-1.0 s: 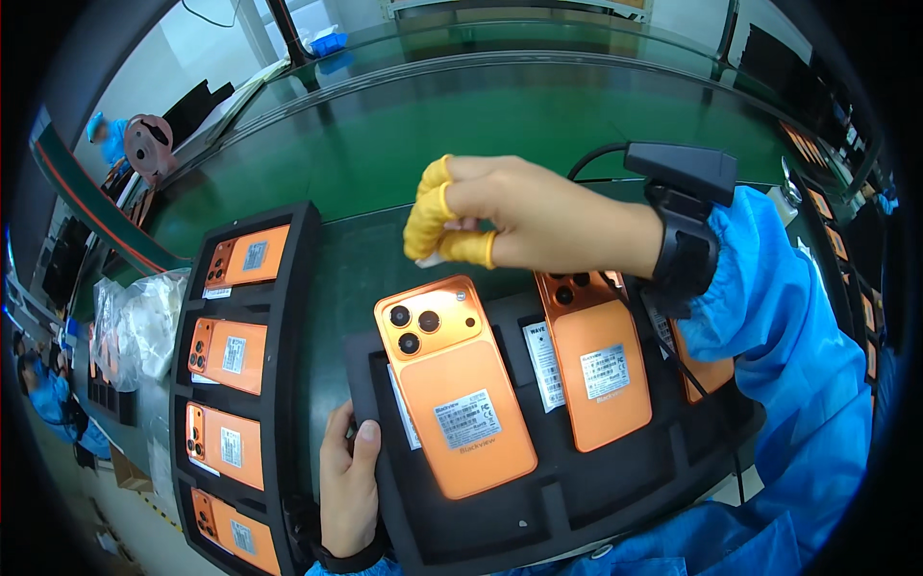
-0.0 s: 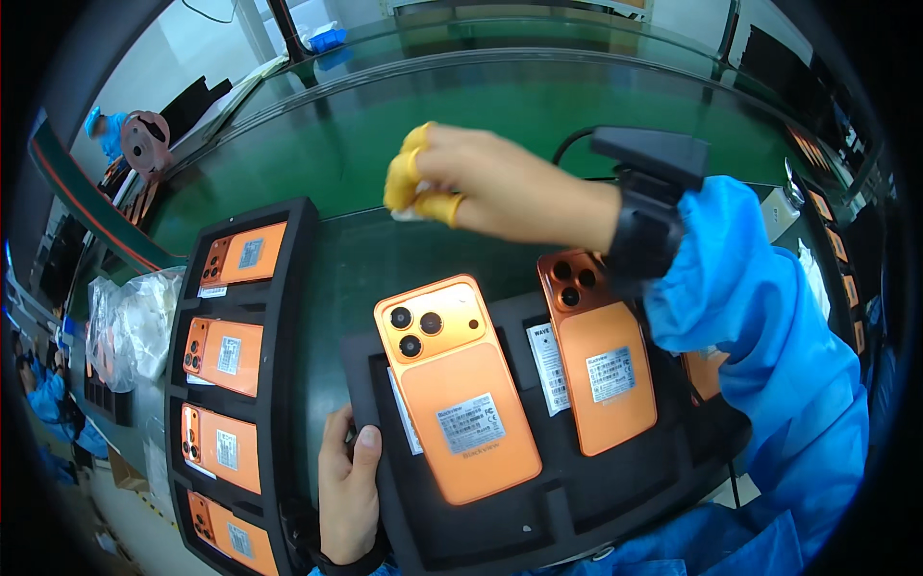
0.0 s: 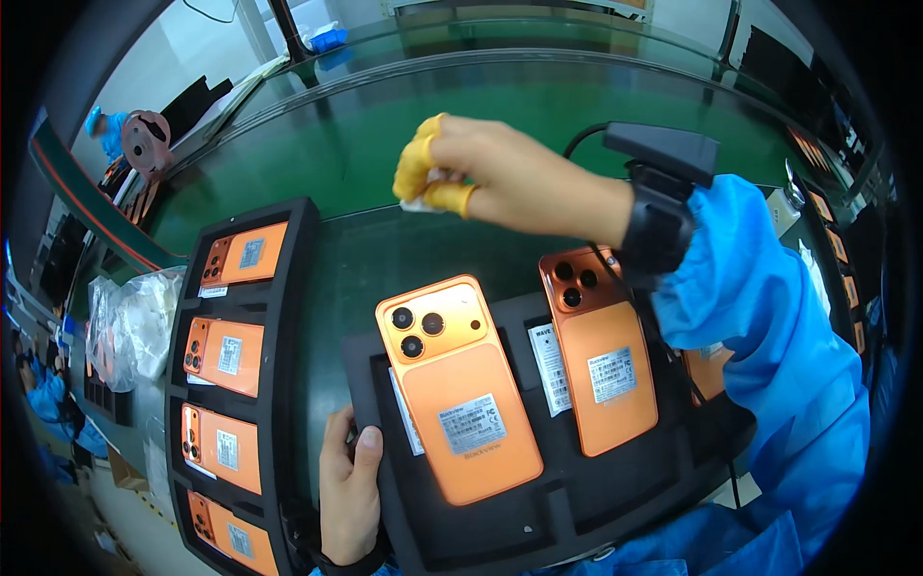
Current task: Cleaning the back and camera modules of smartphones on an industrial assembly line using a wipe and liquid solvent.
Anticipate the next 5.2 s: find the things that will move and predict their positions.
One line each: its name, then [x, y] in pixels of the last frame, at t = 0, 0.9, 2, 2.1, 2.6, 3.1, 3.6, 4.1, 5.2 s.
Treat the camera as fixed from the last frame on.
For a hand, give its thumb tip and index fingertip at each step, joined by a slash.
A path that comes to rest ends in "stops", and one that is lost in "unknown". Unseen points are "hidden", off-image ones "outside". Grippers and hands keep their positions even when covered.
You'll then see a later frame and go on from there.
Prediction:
small white wipe: [418, 203] hidden [415, 232] [409, 241] [352, 340] [634, 70] hidden hidden hidden
black foam tray with four orange phones: [571, 423] [565, 427] [568, 427] [567, 427] [569, 427] [561, 424] [575, 417] [601, 400] [564, 388]
left hand: [371, 422]/[374, 410] [366, 428]/[368, 413] [363, 429]/[368, 414] [362, 428]/[368, 413] [362, 429]/[366, 415] [358, 429]/[364, 416] [358, 426]/[366, 409] [364, 421]/[353, 399] [325, 416]/[310, 395]
right hand: [422, 201]/[414, 190] [406, 339]/[386, 329] [417, 239]/[404, 206] [415, 243]/[400, 216] [360, 327]/[342, 322] [688, 100]/[653, 6] unknown

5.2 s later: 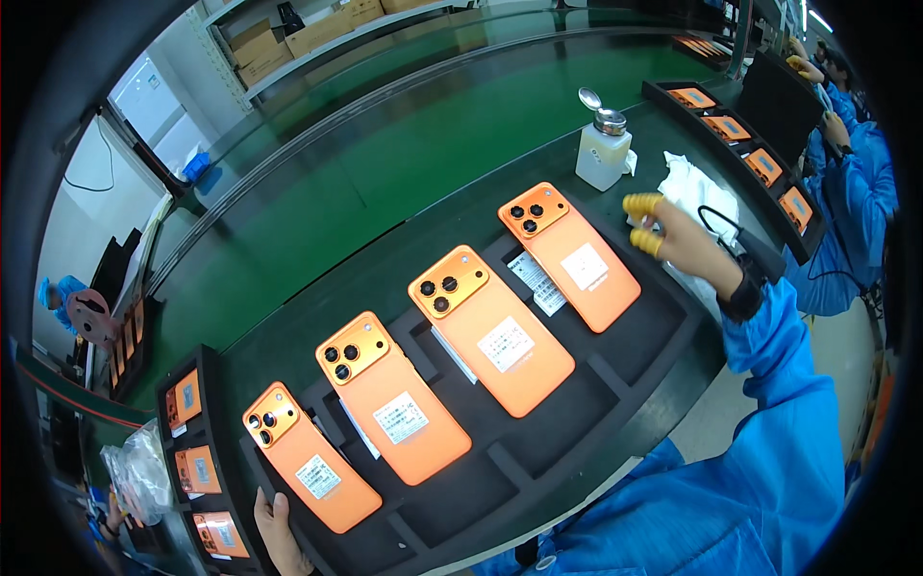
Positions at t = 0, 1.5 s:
left hand: [273, 491]/[268, 480] [276, 520]/[260, 484]
right hand: [635, 239]/[630, 207] [653, 264]/[640, 210]

